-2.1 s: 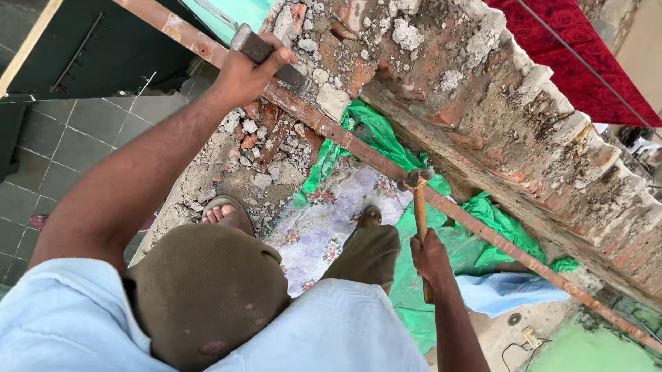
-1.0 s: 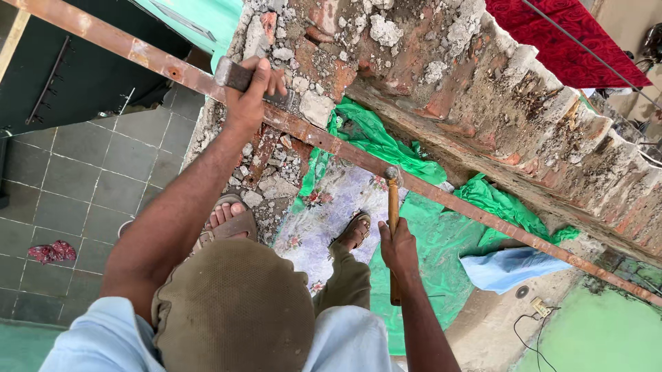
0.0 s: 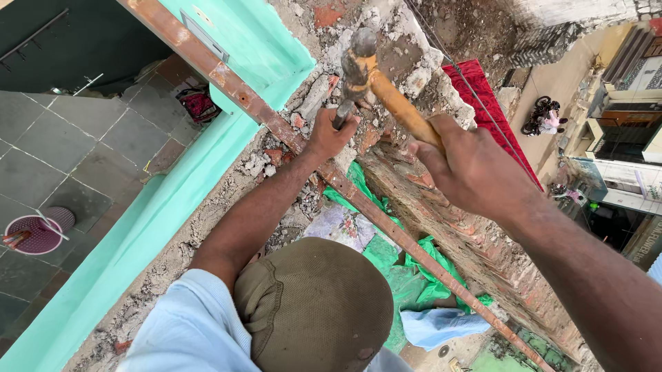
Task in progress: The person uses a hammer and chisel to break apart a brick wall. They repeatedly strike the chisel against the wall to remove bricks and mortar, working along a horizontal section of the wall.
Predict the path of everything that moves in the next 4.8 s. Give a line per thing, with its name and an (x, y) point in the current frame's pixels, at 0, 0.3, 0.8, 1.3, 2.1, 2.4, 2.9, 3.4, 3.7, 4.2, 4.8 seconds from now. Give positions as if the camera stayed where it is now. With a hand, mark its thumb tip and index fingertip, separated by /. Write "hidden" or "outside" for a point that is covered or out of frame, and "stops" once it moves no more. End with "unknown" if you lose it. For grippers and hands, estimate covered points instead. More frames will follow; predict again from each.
wooden-handled ball-peen hammer: (401, 109) (488, 52) (414, 69) (386, 96) (596, 62) (514, 194) (426, 284) (398, 289) (397, 292) (449, 254) (437, 266)
flat steel chisel: (340, 117) (330, 109) (331, 113) (332, 117) (331, 111) (314, 110) (330, 127) (363, 159) (378, 166) (369, 178) (370, 180)
left hand: (360, 117)/(350, 131) (353, 110)/(339, 117) (353, 118)/(340, 131) (352, 123)/(342, 130) (351, 114)/(340, 118) (338, 96)/(330, 114) (348, 115)/(337, 133) (380, 175)/(365, 173) (388, 186)/(368, 182) (373, 188)/(361, 187) (374, 189)/(370, 187)
right hand: (407, 143)/(424, 134) (434, 105)/(452, 76) (402, 119)/(425, 105) (384, 129)/(407, 107) (509, 77)/(526, 78) (461, 215)/(464, 212) (406, 293)/(401, 300) (382, 299)/(376, 305) (382, 302)/(376, 309) (425, 273)/(423, 264) (423, 279)/(421, 288)

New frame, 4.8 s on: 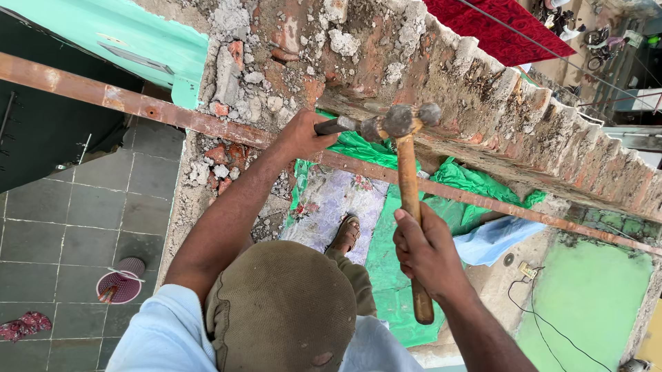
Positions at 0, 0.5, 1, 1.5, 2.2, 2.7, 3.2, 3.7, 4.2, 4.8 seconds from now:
wooden-handled ball-peen hammer: (410, 194) (362, 195) (377, 198) (363, 194) (405, 210) (380, 220) (462, 234) (392, 203) (295, 213) (419, 235)
flat steel chisel: (328, 127) (319, 129) (324, 125) (320, 128) (316, 131) (322, 135) (308, 133) (277, 128) (219, 122) (214, 89)
left hand: (335, 136)/(332, 135) (335, 134)/(325, 136) (331, 138)/(322, 140) (330, 136)/(320, 138) (331, 140)/(315, 140) (344, 147)/(343, 137) (335, 146)/(323, 143) (303, 120)/(284, 128) (197, 77)/(185, 98) (194, 56)/(182, 63)
right hand: (397, 214)/(401, 224) (348, 207)/(360, 213) (366, 197)/(362, 211) (353, 207)/(361, 209) (399, 221)/(388, 235) (392, 217)/(373, 219) (471, 235)/(452, 229) (396, 212)/(382, 219) (299, 213)/(292, 229) (415, 239)/(404, 247)

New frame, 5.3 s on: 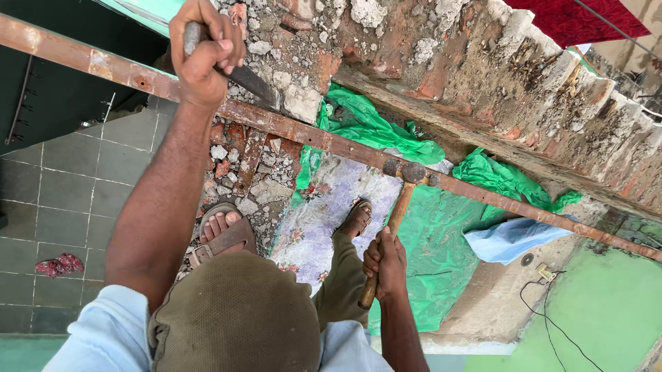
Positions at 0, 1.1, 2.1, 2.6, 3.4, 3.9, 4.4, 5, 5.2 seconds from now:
wooden-handled ball-peen hammer: (394, 222) (185, 23) outside hidden outside outside (342, 32) outside hidden
flat steel chisel: (230, 68) (238, 35) (250, 25) (257, 33) (266, 33) (271, 35) stops
left hand: (219, 42)/(209, 43) (265, 22)/(255, 52) (282, 26)/(265, 49) (283, 28)/(267, 50) (288, 33)/(277, 55) (296, 37)/(278, 57) (295, 44)/(281, 56) (297, 41)/(278, 57) (294, 39)/(274, 58)
right hand: (391, 230)/(381, 242) (179, 44)/outside outside outside outside (387, 47)/(415, 59) (357, 72)/(385, 69) (381, 55)/(408, 67) unknown

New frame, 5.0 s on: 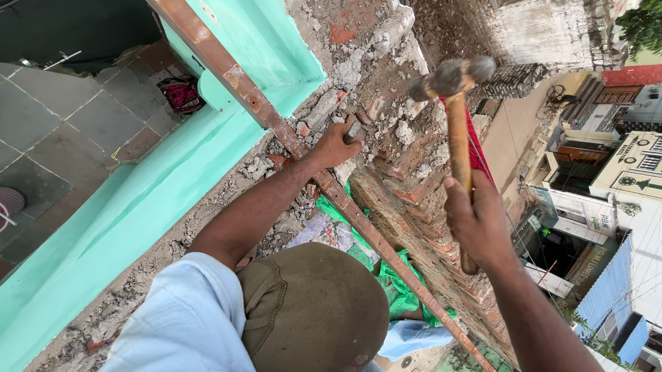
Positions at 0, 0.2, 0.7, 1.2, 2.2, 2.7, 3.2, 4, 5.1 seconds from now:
wooden-handled ball-peen hammer: (459, 155) (615, 193) (600, 195) (436, 219) (357, 288) (368, 296) (349, 303) (625, 299) (440, 229)
flat steel chisel: (352, 133) (352, 133) (352, 133) (344, 133) (359, 135) (380, 150) (356, 121) (381, 133) (381, 138)
red brick with mortar: (364, 152) (364, 152) (364, 152) (364, 152) (364, 152) (358, 142) (381, 158) stops
left hand: (365, 142)/(351, 146) (365, 140)/(349, 145) (366, 141)/(350, 145) (365, 144)/(353, 145) (376, 137)/(361, 149) (394, 156)/(381, 161) (378, 114)/(354, 121) (388, 139)/(378, 137) (384, 147)/(383, 140)
right hand: (448, 189)/(454, 201) (635, 194)/(602, 181) (658, 170)/(591, 159) (425, 235)/(417, 241) (347, 299)/(342, 310) (357, 303)/(350, 315) (339, 310)/(333, 321) (638, 307)/(622, 272) (416, 256)/(422, 260)

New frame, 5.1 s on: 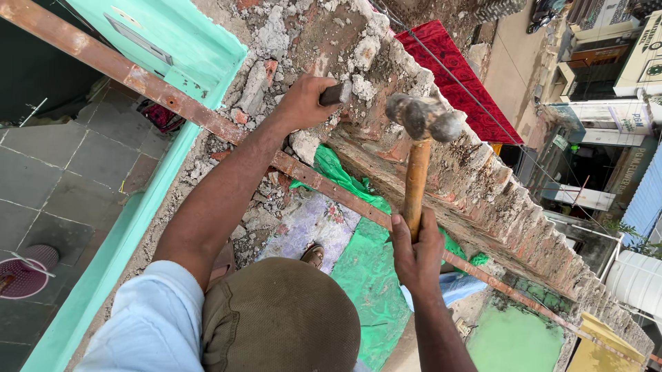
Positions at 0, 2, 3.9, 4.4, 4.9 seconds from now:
wooden-handled ball-peen hammer: (416, 181) (353, 262) (307, 185) (335, 143) (370, 201)
flat steel chisel: (332, 96) hidden hidden (79, 105) (145, 103)
red brick with mortar: (323, 122) hidden (312, 121) (309, 126) (313, 137)
pale chunk of mortar: (304, 146) (304, 146) (319, 161) hidden hidden
right hand: (395, 217)/(404, 219) (337, 280)/(340, 284) (306, 209)/(317, 215) (334, 184)/(339, 188) (356, 216)/(353, 230)

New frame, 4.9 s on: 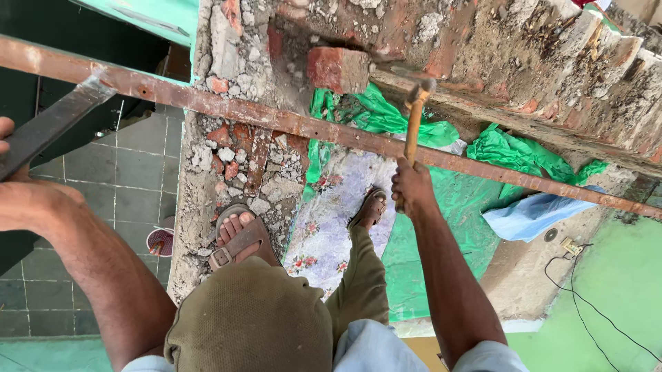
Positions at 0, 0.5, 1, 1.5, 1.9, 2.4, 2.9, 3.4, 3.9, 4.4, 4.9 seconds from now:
wooden-handled ball-peen hammer: (412, 134) (376, 172) (362, 185) (344, 192) (352, 189) (355, 183) (474, 128) (424, 74) (363, 90) (476, 90) (364, 156)
flat steel chisel: (95, 99) (144, 73) (225, 55) (214, 82) (275, 51) (266, 38) (270, 29) (267, 8) (286, 15) (296, 23) (271, 38)
red brick with mortar: (338, 69) (367, 119) stops
right hand: (397, 157)/(396, 173) (368, 209)/(370, 222) (355, 218)/(356, 229) (337, 219)/(344, 229) (343, 214)/(350, 224) (346, 206)/(355, 212) (450, 187)/(448, 184) (417, 127)/(424, 138) (350, 121)/(364, 131) (442, 170)/(434, 147) (356, 179)/(361, 182)

